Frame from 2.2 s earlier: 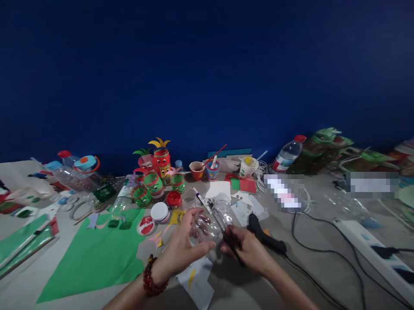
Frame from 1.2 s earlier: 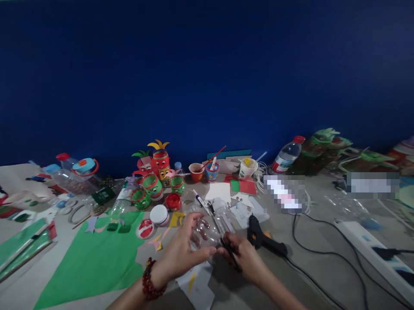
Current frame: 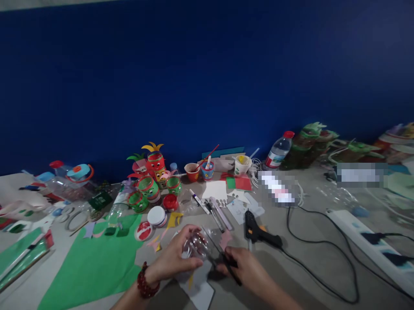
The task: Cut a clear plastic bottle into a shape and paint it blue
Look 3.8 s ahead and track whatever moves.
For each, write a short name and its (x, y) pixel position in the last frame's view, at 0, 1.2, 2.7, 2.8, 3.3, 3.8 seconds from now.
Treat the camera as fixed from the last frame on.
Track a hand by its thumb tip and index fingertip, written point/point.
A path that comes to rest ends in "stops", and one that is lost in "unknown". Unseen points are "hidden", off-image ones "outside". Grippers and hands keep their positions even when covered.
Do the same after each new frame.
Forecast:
black-handled scissors: (224, 257) (215, 251) (206, 257) stops
clear plastic bottle body: (197, 245) (181, 227) (175, 231) (177, 232) (184, 236) (184, 239)
clear plastic bottle neck: (212, 240) (197, 232) stops
left hand: (203, 264)/(202, 233) (178, 233)/(179, 216) (161, 231)/(176, 223) (165, 233)/(179, 224) (173, 247)/(187, 229) (172, 250)/(187, 232)
right hand: (219, 266)/(229, 270) (219, 245)/(226, 249) (209, 220)/(213, 225) (208, 222)/(212, 226) (205, 229)/(208, 233) (206, 227)/(207, 232)

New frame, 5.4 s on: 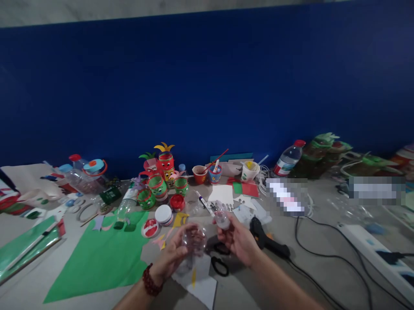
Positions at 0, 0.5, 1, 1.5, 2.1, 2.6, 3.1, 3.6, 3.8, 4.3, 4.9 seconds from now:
black-handled scissors: (215, 257) (215, 257) (215, 257) (218, 254) (217, 255) (219, 253) (220, 250) (231, 240) (235, 246) (230, 249) (228, 249)
clear plastic bottle body: (193, 239) (194, 237) (196, 239) (198, 237) (196, 232) (197, 235) (198, 236) (196, 238) (197, 241) (206, 255) (205, 251)
clear plastic bottle neck: (221, 216) (237, 192) (234, 169) stops
left hand: (187, 250)/(197, 227) (187, 243)/(195, 226) (189, 247)/(197, 225) (193, 249)/(198, 227) (190, 235)/(199, 223) (186, 227)/(204, 226) (189, 240)/(201, 228) (190, 250)/(199, 227) (197, 261)/(197, 226) (208, 277)/(202, 230) (209, 276)/(200, 231)
right hand: (226, 212)/(216, 216) (232, 193)/(234, 187) (230, 184)/(229, 175) (221, 245)/(223, 253) (223, 260)/(220, 245) (221, 257)/(223, 253) (228, 257)/(226, 252) (234, 249)/(237, 248) (236, 266)/(240, 256) (232, 276)/(235, 256) (227, 264)/(236, 260)

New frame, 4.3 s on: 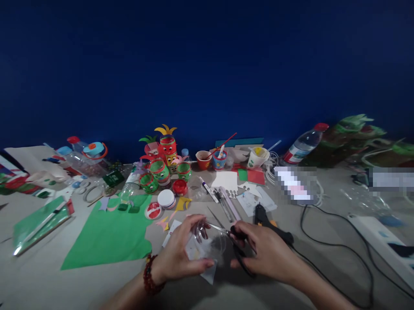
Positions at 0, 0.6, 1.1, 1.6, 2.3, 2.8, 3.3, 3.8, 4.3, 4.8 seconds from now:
clear plastic bottle body: (208, 241) (207, 238) (206, 235) (212, 242) (208, 235) (205, 230) (207, 231) (203, 229) (205, 236) (209, 246)
left hand: (210, 262)/(205, 218) (210, 262)/(203, 218) (205, 259)/(205, 219) (212, 270)/(208, 221) (207, 259)/(206, 219) (201, 249)/(208, 219) (203, 245)/(210, 220) (191, 241)/(205, 214) (191, 245)/(208, 221) (191, 249)/(211, 228)
right hand: (234, 261)/(237, 242) (229, 250)/(239, 246) (238, 245)/(244, 246) (234, 263)/(242, 247) (232, 247)/(242, 244) (231, 245)/(240, 244) (226, 240)/(239, 242) (234, 247)/(242, 239) (230, 251)/(243, 244) (229, 255)/(240, 243)

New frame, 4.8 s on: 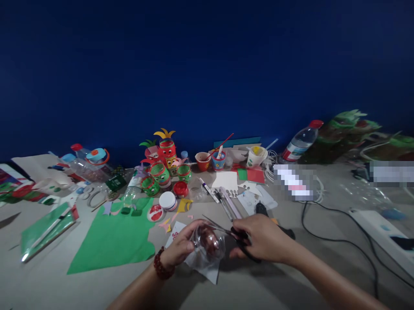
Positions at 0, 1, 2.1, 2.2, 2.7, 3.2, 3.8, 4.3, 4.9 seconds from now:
black-handled scissors: (233, 235) (234, 222) (230, 226) (229, 226) (230, 228) (229, 227) (232, 224) (230, 228) (234, 203)
clear plastic bottle body: (209, 244) (200, 222) (202, 232) (202, 231) (202, 231) (203, 233) (202, 232) (205, 236) (203, 219)
left hand: (192, 247)/(211, 227) (203, 237)/(196, 212) (211, 247)/(202, 212) (210, 248)/(202, 213) (209, 253)/(205, 216) (209, 255)/(204, 216) (208, 256)/(204, 215) (208, 261)/(205, 218) (200, 231)/(204, 205)
right hand: (230, 253)/(241, 241) (224, 230)/(236, 229) (227, 234)/(240, 230) (225, 235)/(239, 230) (223, 234)/(237, 234) (225, 239)/(238, 234) (223, 229)/(238, 232) (224, 238)/(238, 233) (220, 218)/(220, 210)

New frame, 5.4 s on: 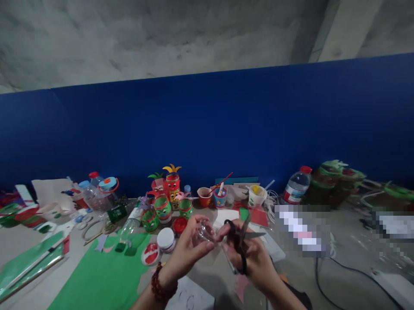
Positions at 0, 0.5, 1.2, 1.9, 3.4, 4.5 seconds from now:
black-handled scissors: (240, 239) (235, 236) (229, 234) (230, 233) (223, 237) (226, 237)
clear plastic bottle body: (207, 232) (207, 236) (205, 234) (197, 228) (200, 231) (199, 231)
left hand: (213, 243)/(209, 220) (206, 243)/(213, 226) (216, 249)/(206, 225) (204, 235)/(190, 210) (207, 236)/(194, 213) (206, 239)/(195, 212)
right hand: (222, 246)/(223, 240) (222, 241)/(222, 231) (215, 240)/(216, 220) (220, 237)/(228, 238) (218, 240)/(233, 243) (222, 237)/(235, 242)

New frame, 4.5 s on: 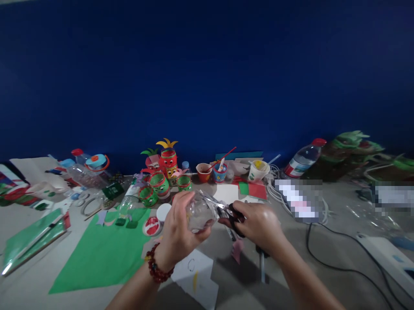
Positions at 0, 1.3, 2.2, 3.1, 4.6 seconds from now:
clear plastic bottle body: (200, 213) (203, 215) (215, 218) (213, 220) (200, 212)
left hand: (208, 219)/(195, 193) (210, 224)/(199, 192) (222, 240)/(218, 202) (216, 235)/(217, 208) (210, 219)/(192, 194)
right hand: (224, 215)/(237, 218) (225, 218)/(240, 221) (221, 214)/(228, 214) (221, 215)/(228, 217) (224, 221)/(236, 221)

